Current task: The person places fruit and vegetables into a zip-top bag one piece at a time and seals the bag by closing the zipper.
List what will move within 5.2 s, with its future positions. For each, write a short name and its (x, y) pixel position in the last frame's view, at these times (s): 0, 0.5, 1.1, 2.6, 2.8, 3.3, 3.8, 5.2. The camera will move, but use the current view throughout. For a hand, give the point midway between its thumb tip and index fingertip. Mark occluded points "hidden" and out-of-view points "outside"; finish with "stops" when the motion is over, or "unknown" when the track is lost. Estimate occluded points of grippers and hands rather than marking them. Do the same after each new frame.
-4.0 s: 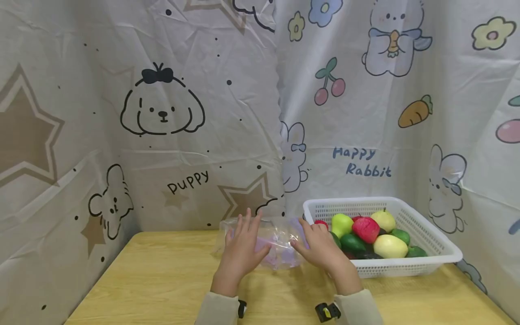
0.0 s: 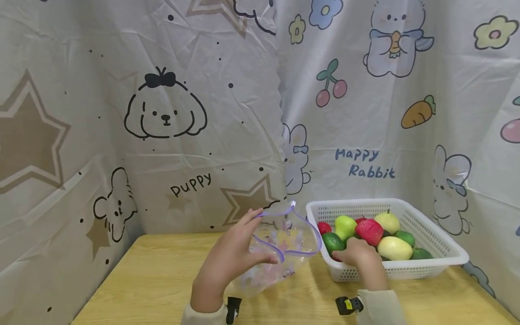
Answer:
clear zip-top bag with purple zipper: (275, 248) (275, 248) (276, 247) (273, 247) (275, 256) (271, 242) (269, 242) (287, 249)
dark purple fruit: hidden hidden hidden (300, 230) (265, 271) (263, 256) (258, 264) (288, 260)
left hand: (265, 233) (266, 234) (266, 234) (264, 231) (264, 229) (257, 213) (250, 201) (261, 233)
right hand: (332, 250) (333, 248) (329, 249) (297, 218) (297, 218) (307, 223) (295, 238) (354, 212)

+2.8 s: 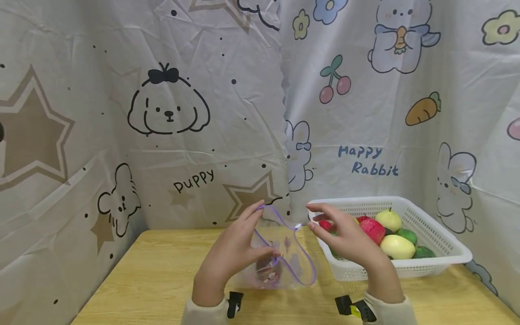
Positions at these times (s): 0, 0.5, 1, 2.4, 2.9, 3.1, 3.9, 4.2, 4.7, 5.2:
clear zip-top bag with purple zipper: (278, 253) (273, 239) (272, 239) (290, 246) (292, 245) stops
dark purple fruit: (268, 267) (265, 253) (261, 260) (291, 257) (292, 255) (292, 255) (289, 254) (290, 254) (292, 257) (287, 253)
large red pomegranate: (372, 230) (372, 230) (372, 230) (372, 230) (370, 229) (368, 228) (362, 229) (354, 202) (320, 211) (297, 254)
left hand: (266, 226) (260, 210) (253, 198) (264, 230) (271, 229) (269, 229) (268, 232) (271, 232) stops
right hand: (300, 215) (309, 220) (297, 235) (357, 210) (365, 227) (359, 226) (351, 218) (344, 195) (308, 206) (304, 210)

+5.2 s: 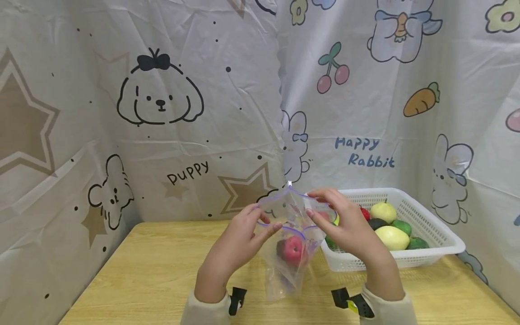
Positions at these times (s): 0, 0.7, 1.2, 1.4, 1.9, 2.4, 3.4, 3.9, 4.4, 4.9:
clear zip-top bag with purple zipper: (290, 238) (286, 214) (285, 228) (285, 230) (281, 230) stops
dark purple fruit: (283, 248) (276, 217) (279, 234) (278, 238) (274, 238) (270, 237) hidden hidden hidden hidden
large red pomegranate: (293, 249) (282, 239) (281, 256) (277, 258) (274, 260) (268, 259) stops
green lime: (331, 242) (331, 242) (331, 242) (331, 242) (331, 242) (328, 229) (330, 237) (336, 217) (322, 192) (304, 200)
left hand: (269, 223) (260, 196) (265, 204) (267, 204) (260, 200) (258, 199) (258, 200) (258, 201) (261, 201) (262, 202)
right hand: (300, 204) (307, 203) (301, 211) (306, 212) (329, 211) (315, 228) (321, 235) (324, 213) (310, 191) (292, 199)

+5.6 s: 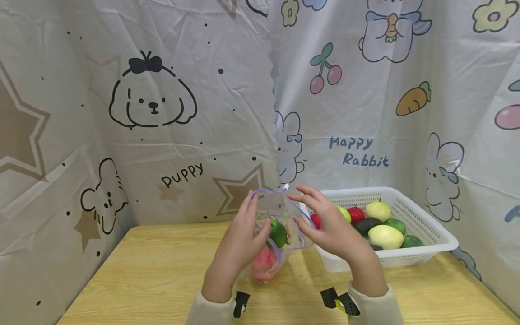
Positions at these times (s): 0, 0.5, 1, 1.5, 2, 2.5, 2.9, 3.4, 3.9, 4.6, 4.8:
dark avocado: (376, 247) (363, 248) (350, 249) (339, 250) (333, 249) (329, 244) (328, 242) (329, 242) (329, 241) (330, 209) (327, 203)
right hand: (285, 207) (310, 204) (338, 234) (335, 239) (324, 242) (318, 239) (318, 240) (320, 241) (319, 240) (321, 206) (318, 198)

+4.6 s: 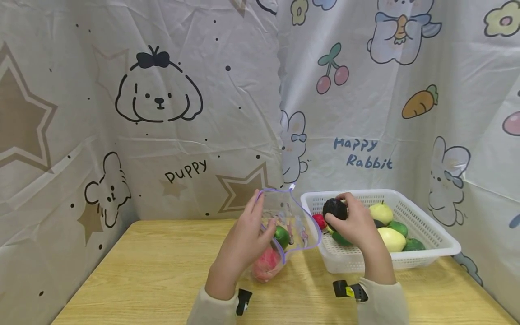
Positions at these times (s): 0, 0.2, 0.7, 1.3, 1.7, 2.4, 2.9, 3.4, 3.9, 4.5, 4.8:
clear zip-top bag with purple zipper: (281, 233) (281, 232) (279, 234) (276, 237) (270, 239) (281, 236) (294, 230) (293, 224) (285, 238) (284, 236) (282, 219)
dark purple fruit: hidden hidden hidden hidden hidden hidden hidden hidden (281, 235) (279, 235) (273, 215)
large red pomegranate: (266, 264) (266, 264) (264, 265) (264, 264) (264, 263) (275, 267) (297, 261) (304, 257) (293, 269) (287, 267) (282, 247)
green lime: (281, 237) (281, 237) (280, 239) (280, 238) (280, 234) (282, 237) (280, 228) (278, 218) (270, 232) (268, 223) (258, 214)
dark avocado: (335, 210) (332, 204) (306, 209) (292, 217) hidden hidden hidden (280, 247) (270, 258) (266, 254) (260, 255)
right hand: (325, 206) (322, 199) (297, 199) (282, 208) (271, 213) (302, 218) (305, 199) (301, 196) (289, 211) (295, 216) (300, 203)

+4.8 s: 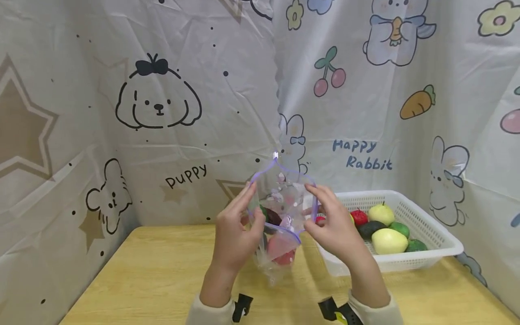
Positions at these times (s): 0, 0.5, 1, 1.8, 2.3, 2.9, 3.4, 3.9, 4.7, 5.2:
clear zip-top bag with purple zipper: (280, 221) (273, 233) (263, 241) (266, 237) (270, 245) (266, 237) (255, 230) (255, 233) (265, 238) (267, 242)
dark purple fruit: (271, 218) hidden hidden (274, 241) (272, 248) (265, 245) hidden hidden hidden hidden
large red pomegranate: (281, 249) (271, 264) (261, 273) (275, 271) (273, 280) (259, 276) (245, 270) (242, 270) (247, 274) (248, 275)
green lime: (257, 217) (261, 237) (250, 242) (259, 240) (257, 245) (254, 240) hidden hidden hidden hidden
dark avocado: (259, 258) (250, 260) (239, 271) (257, 266) (253, 273) (244, 262) hidden hidden hidden hidden
pale yellow pear: (389, 241) (389, 241) (389, 241) (389, 241) (389, 241) (389, 241) (383, 239) (373, 242) (311, 195) (293, 216)
left hand: (253, 196) (249, 198) (266, 240) (237, 202) (245, 207) (245, 193) (240, 192) (244, 198) (257, 201) (260, 201)
right hand: (298, 205) (293, 214) (286, 232) (283, 205) (284, 221) (364, 203) (365, 232) (356, 235) (302, 196) (282, 212)

